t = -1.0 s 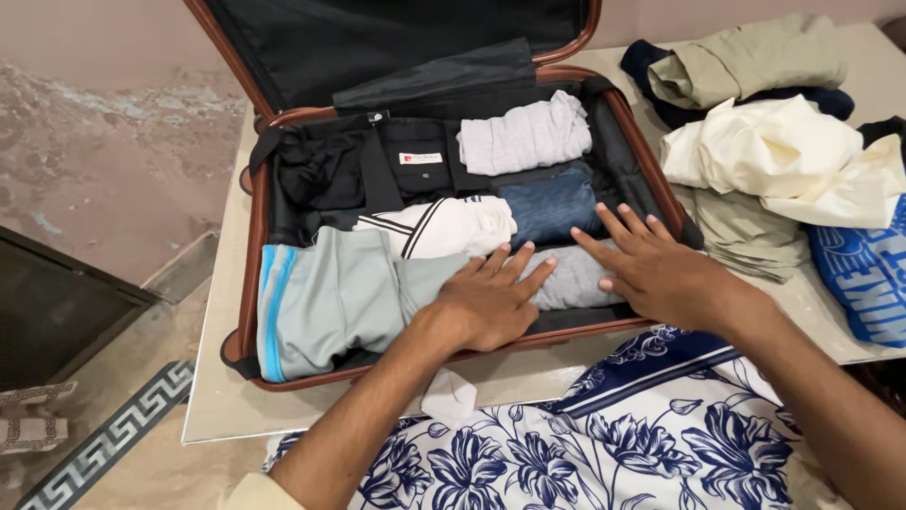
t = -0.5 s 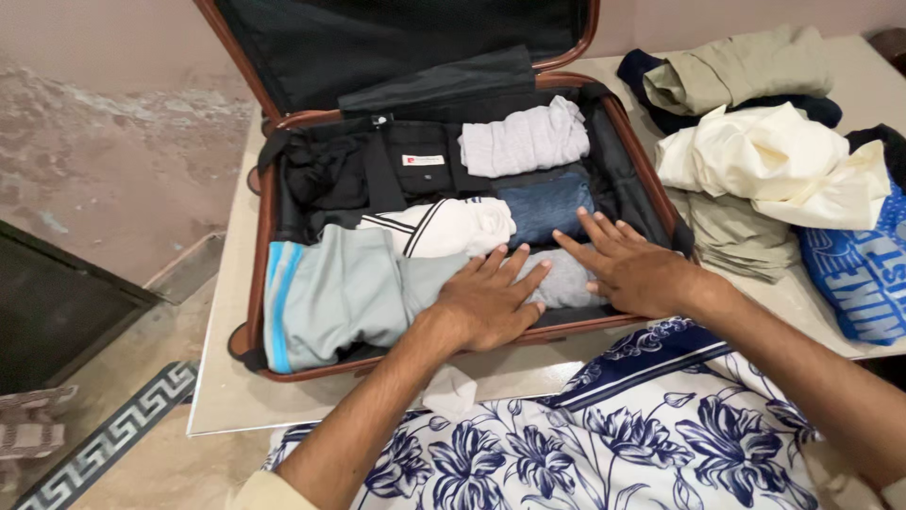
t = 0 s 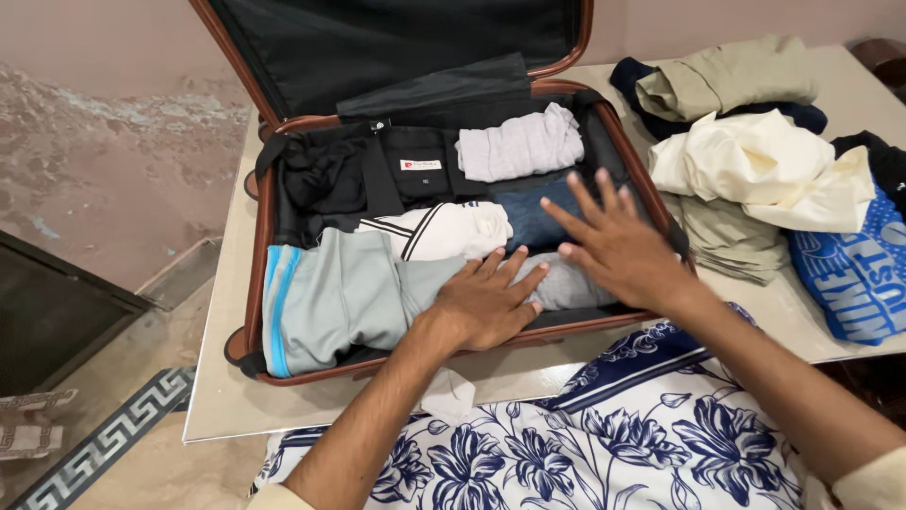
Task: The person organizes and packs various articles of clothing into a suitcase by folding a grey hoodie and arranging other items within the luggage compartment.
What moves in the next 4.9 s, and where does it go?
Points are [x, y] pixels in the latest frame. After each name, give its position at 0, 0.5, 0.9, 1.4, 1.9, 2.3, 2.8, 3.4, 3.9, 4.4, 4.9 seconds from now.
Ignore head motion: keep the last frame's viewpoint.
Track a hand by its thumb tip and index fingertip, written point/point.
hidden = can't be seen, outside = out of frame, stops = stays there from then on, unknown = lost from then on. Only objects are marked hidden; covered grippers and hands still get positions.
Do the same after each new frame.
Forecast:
rolled dark blue garment: [538, 214] [538, 214] [538, 214] [538, 214] [538, 214] [538, 214] [538, 214] [542, 224] [561, 163] [597, 73] [513, 128]
rolled white shirt with black stripes: [440, 232] [440, 232] [440, 232] [440, 232] [440, 232] [440, 232] [440, 232] [444, 228] [442, 220] [521, 189] [537, 212]
left hand: [537, 305]/[540, 267] [530, 303]/[541, 265] [408, 292]/[386, 225] [401, 314]/[375, 244] [403, 331]/[380, 252] [401, 304]/[381, 249] [393, 292]/[375, 244] [476, 260]/[461, 233] [451, 245]/[459, 225] [525, 193]/[526, 161] [502, 263]/[524, 240]
right hand: [561, 253]/[546, 202] [552, 265]/[539, 219] [502, 254]/[480, 210] [410, 316]/[396, 252] [411, 317]/[392, 256] [408, 312]/[395, 253] [420, 277]/[407, 243] [560, 246]/[519, 199] [570, 183]/[545, 139] [583, 113]/[593, 43] [517, 162]/[511, 96]

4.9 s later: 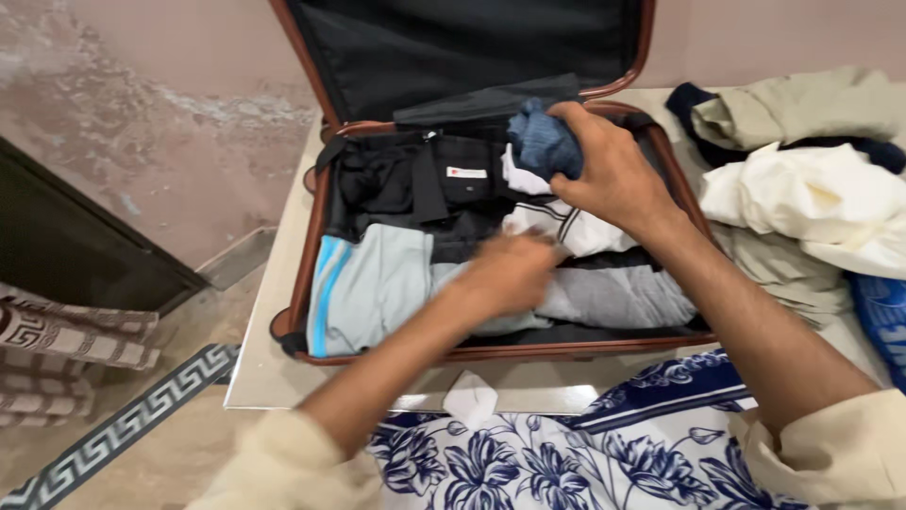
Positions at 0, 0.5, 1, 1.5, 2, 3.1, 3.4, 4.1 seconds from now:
rolled dark blue garment: [548, 143] [357, 226] [371, 229] [379, 210] stops
left hand: [532, 276]/[557, 255] [419, 270]/[393, 259] [391, 246]/[375, 202] [393, 244]/[377, 213] [397, 243]/[379, 215] [418, 220]/[396, 200] [465, 171]/[461, 144] [471, 192]/[471, 160]
right hand: [555, 177]/[555, 111] [392, 249]/[347, 214] [404, 260]/[379, 211] [410, 264]/[385, 213] [398, 242]/[394, 212] [420, 224]/[407, 201] [418, 228]/[405, 195] [416, 228]/[402, 183]

